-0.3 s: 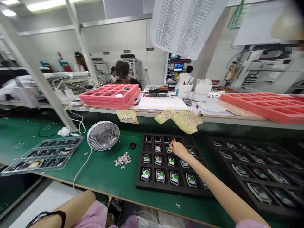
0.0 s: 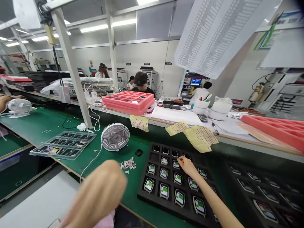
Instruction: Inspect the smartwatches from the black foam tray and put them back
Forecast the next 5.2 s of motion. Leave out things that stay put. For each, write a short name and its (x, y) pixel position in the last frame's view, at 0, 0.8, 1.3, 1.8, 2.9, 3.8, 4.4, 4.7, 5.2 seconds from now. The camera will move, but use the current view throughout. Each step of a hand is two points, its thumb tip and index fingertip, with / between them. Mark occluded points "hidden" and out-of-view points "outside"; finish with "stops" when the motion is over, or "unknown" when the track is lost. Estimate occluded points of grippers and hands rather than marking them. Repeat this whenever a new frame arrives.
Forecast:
orange stick tool: (183, 160) (180, 160) (186, 155) (193, 147) (191, 147) (192, 146) (192, 147) (193, 147) (196, 144)
square smartwatch body: (164, 161) (166, 160) (167, 160) (171, 142) stops
square smartwatch body: (176, 164) (175, 163) (181, 150) (182, 148) (180, 149) (181, 148) (181, 149) (182, 149) (186, 145)
left hand: (131, 175)/(145, 172) (168, 160)/(167, 157) (169, 166)/(171, 158) (176, 143)/(175, 136) stops
right hand: (179, 159)/(177, 162) (176, 156)/(173, 159) (182, 144)/(179, 145) (183, 147)/(182, 143) (183, 145)/(180, 142) (184, 144)/(181, 142) (183, 145)/(181, 142) (185, 143)/(181, 142) (185, 147)/(186, 139)

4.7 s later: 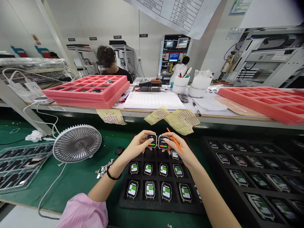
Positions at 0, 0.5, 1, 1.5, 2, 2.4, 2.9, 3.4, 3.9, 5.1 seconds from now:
square smartwatch body: (163, 142) (167, 137) (163, 138) (163, 139) (163, 140) (164, 140) (165, 144) (164, 140) (165, 143) (161, 142)
right hand: (165, 139)/(162, 137) (165, 145)/(166, 132) (163, 142)/(163, 133) (164, 141)/(162, 134) (163, 144)/(162, 135) (165, 140)/(162, 134) (164, 138)/(162, 138) (163, 143)/(162, 135) (164, 138)/(163, 137) (161, 145)/(159, 136)

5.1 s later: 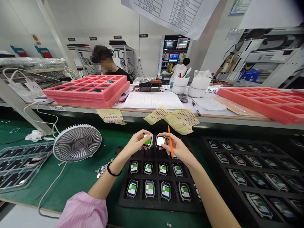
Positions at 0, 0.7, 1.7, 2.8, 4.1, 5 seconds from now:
square smartwatch body: (148, 141) (151, 139) (151, 139) (156, 142) (149, 138) (151, 137)
square smartwatch body: (161, 141) (167, 142) (169, 141) (163, 145) (159, 143) (159, 144)
left hand: (153, 135)/(152, 137) (157, 145)/(155, 135) (155, 141)/(154, 134) (160, 150)/(159, 137) (153, 149)/(154, 133) (154, 148)/(155, 133)
right hand: (161, 144)/(159, 136) (165, 137)/(164, 137) (164, 140)/(166, 136) (162, 137)/(158, 137) stops

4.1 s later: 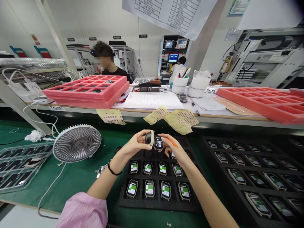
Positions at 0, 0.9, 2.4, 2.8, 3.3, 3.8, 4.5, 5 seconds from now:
orange stick tool: (172, 142) (172, 142) (175, 151) (174, 150) (181, 144) (196, 165) (200, 167) (197, 167)
square smartwatch body: (149, 137) (151, 137) (156, 150) (157, 150) (155, 148) (154, 146) (156, 148) (156, 149)
square smartwatch body: (159, 143) (158, 144) (162, 150) (163, 148) (161, 147) (160, 146) (162, 147) (162, 147)
left hand: (152, 149)/(153, 133) (154, 148)/(155, 133) (158, 155)/(164, 142) (157, 154)/(164, 142) (157, 153)/(161, 139) (156, 153)/(160, 137) (156, 154)/(161, 139) (155, 153)/(161, 140)
right hand: (162, 138)/(158, 136) (161, 138)/(158, 136) (162, 152)/(155, 141) (159, 153)/(154, 141) (173, 138)/(164, 132) (193, 154)/(173, 158) (195, 153)/(176, 157) (191, 153)/(172, 158)

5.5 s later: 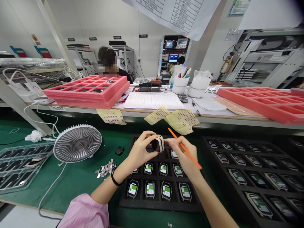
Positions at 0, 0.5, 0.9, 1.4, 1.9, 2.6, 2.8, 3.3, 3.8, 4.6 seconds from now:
orange stick tool: (185, 148) (173, 146) (173, 145) (177, 144) (178, 144) (173, 146) (170, 149) (169, 149) (169, 149) (172, 148)
square smartwatch body: (157, 144) (154, 142) (152, 139) (149, 137) (141, 149) (137, 154) stops
square smartwatch body: (161, 143) (158, 144) (157, 144) (162, 141) (163, 142) (159, 145) (156, 147) (155, 149) (155, 149) (158, 145)
left hand: (156, 150)/(161, 137) (160, 151)/(160, 137) (161, 151)/(161, 137) (155, 143)/(151, 130) (140, 156)/(143, 148) (150, 136)/(149, 139) (158, 145)/(155, 142) (152, 137)/(151, 142) (153, 140)/(154, 143) (159, 151)/(158, 141)
right hand: (170, 142)/(175, 150) (159, 145)/(172, 149) (162, 142)/(171, 148) (166, 139)/(175, 147) (167, 139)/(175, 147) (162, 141)/(171, 149) (159, 144)/(169, 152) (158, 145)/(167, 152) (157, 145)/(168, 152) (161, 143)/(170, 151)

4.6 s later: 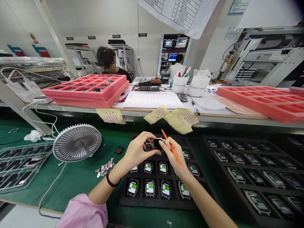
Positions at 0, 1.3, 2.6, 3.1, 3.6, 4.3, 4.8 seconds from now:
orange stick tool: (171, 147) (174, 146) (187, 145) (191, 149) (194, 150) (193, 145) (176, 139)
square smartwatch body: (157, 144) (159, 143) hidden (183, 141) (183, 141) hidden hidden
square smartwatch body: hidden hidden (174, 156) (176, 154) (177, 151) (170, 144) (153, 142)
square smartwatch body: (186, 154) (186, 154) (186, 154) (186, 155) (192, 152) (190, 152) (167, 146)
left hand: (158, 150)/(157, 141) (153, 142)/(152, 141) (158, 148)/(158, 149) (178, 149)/(174, 149) (180, 160)/(180, 149) (172, 153)/(173, 139) (154, 138)/(157, 136)
right hand: (161, 142)/(169, 150) (163, 141)/(172, 149) (183, 142)/(186, 145) (185, 148)/(183, 148) (188, 142)/(186, 144) (185, 145)/(183, 141) (166, 137)/(164, 136)

